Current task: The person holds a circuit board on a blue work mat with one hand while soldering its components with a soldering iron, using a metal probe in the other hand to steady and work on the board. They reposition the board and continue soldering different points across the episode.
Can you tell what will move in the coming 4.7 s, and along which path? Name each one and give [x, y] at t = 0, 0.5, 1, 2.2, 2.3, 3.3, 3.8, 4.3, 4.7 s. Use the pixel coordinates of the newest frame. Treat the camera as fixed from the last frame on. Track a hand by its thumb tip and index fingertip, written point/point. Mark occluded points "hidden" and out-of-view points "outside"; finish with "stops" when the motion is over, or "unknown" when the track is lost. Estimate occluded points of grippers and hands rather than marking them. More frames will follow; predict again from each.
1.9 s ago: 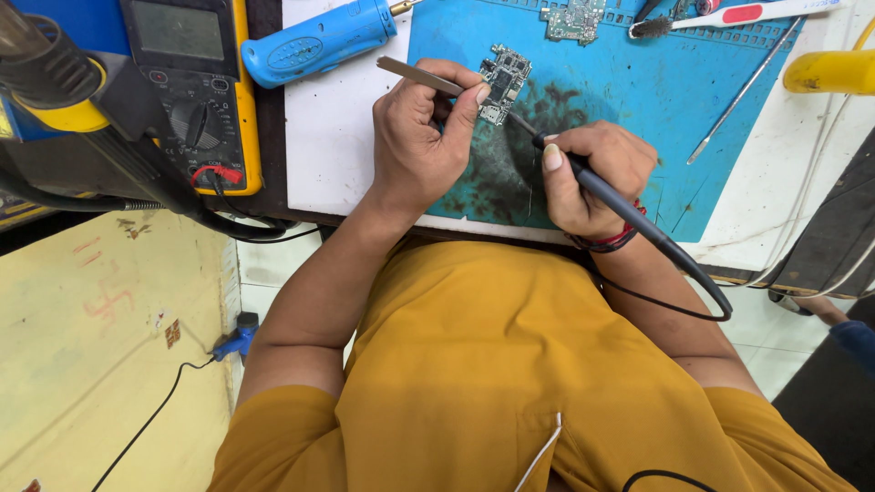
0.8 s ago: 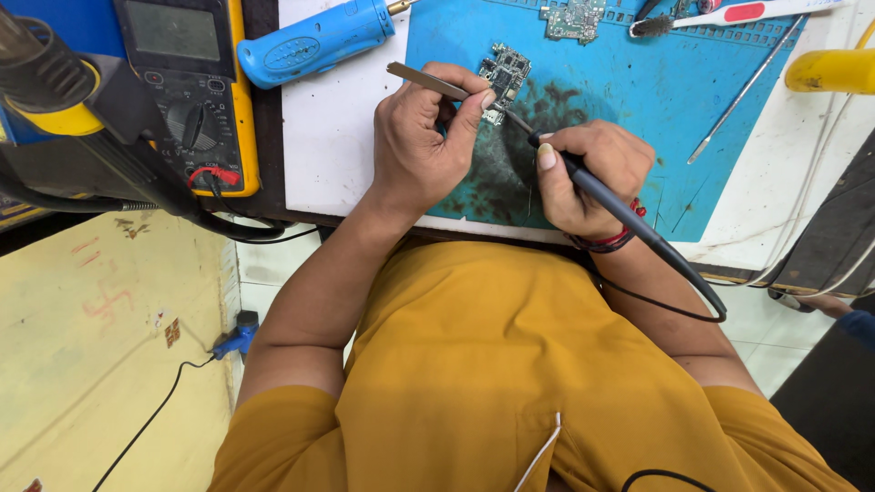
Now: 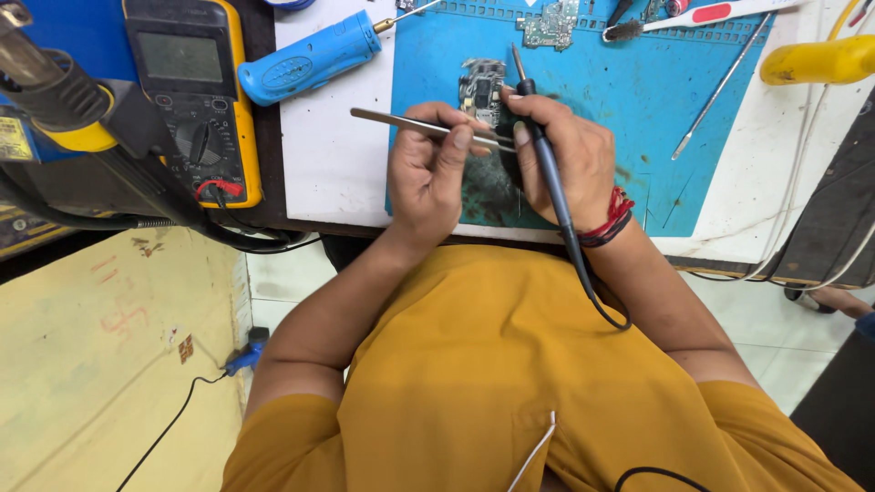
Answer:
dark grey soldering iron: [545, 157] [605, 158] [592, 184] stops
metal tweezers: [432, 130] [411, 95] [438, 90] [431, 84] stops
left hand: [464, 135]/[461, 118] [457, 98]/[449, 87] [480, 90]/[473, 86] stops
right hand: [522, 123]/[518, 100] [551, 116]/[563, 99] [542, 138]/[552, 145] stops

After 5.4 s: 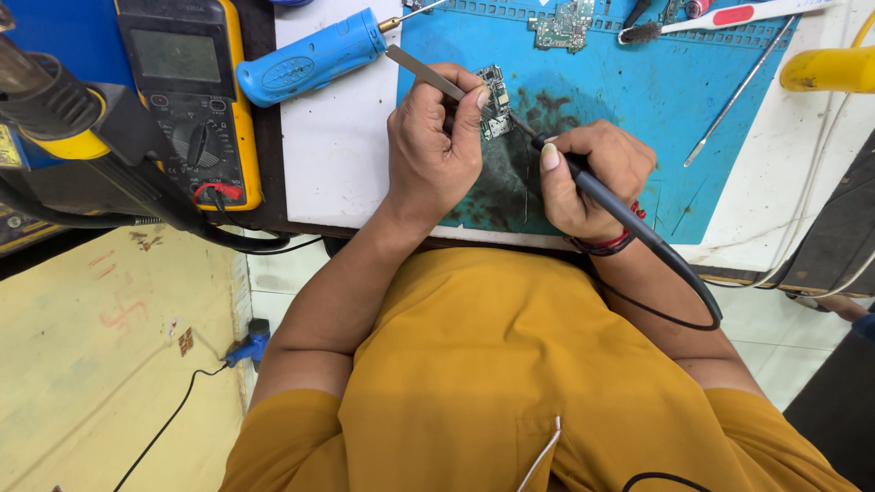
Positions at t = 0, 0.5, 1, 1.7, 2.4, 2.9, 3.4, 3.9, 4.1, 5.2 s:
right hand: [551, 140]/[561, 149] [561, 139]/[566, 145] [564, 135]/[582, 131] [544, 149]/[557, 146] [548, 149]/[559, 148] [547, 151]/[560, 150] [546, 154]/[558, 152] [545, 153]/[558, 151] [544, 152]/[556, 150] [537, 156]/[551, 151]

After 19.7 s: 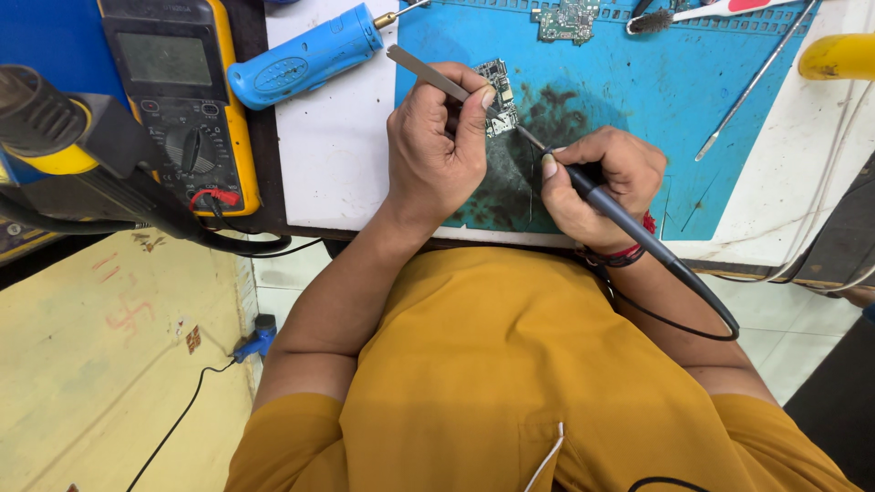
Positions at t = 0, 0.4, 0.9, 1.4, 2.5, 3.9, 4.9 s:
dark grey soldering iron: [614, 209] [613, 208] [614, 199] [552, 140] [590, 150] [588, 213] [585, 212]
metal tweezers: [442, 81] [442, 81] [441, 79] [401, 68] [396, 94] [425, 110] [424, 110]
left hand: [489, 88]/[478, 89] [490, 89]/[479, 86] [489, 86]/[478, 87] [447, 66]/[437, 56] [448, 91]/[433, 81] [473, 108]/[456, 107] [471, 108]/[455, 107]
right hand: [554, 157]/[568, 160] [552, 157]/[567, 157] [558, 142]/[573, 139] [520, 137]/[540, 62] [548, 119]/[592, 64] [533, 171]/[548, 168] [532, 170]/[548, 168]

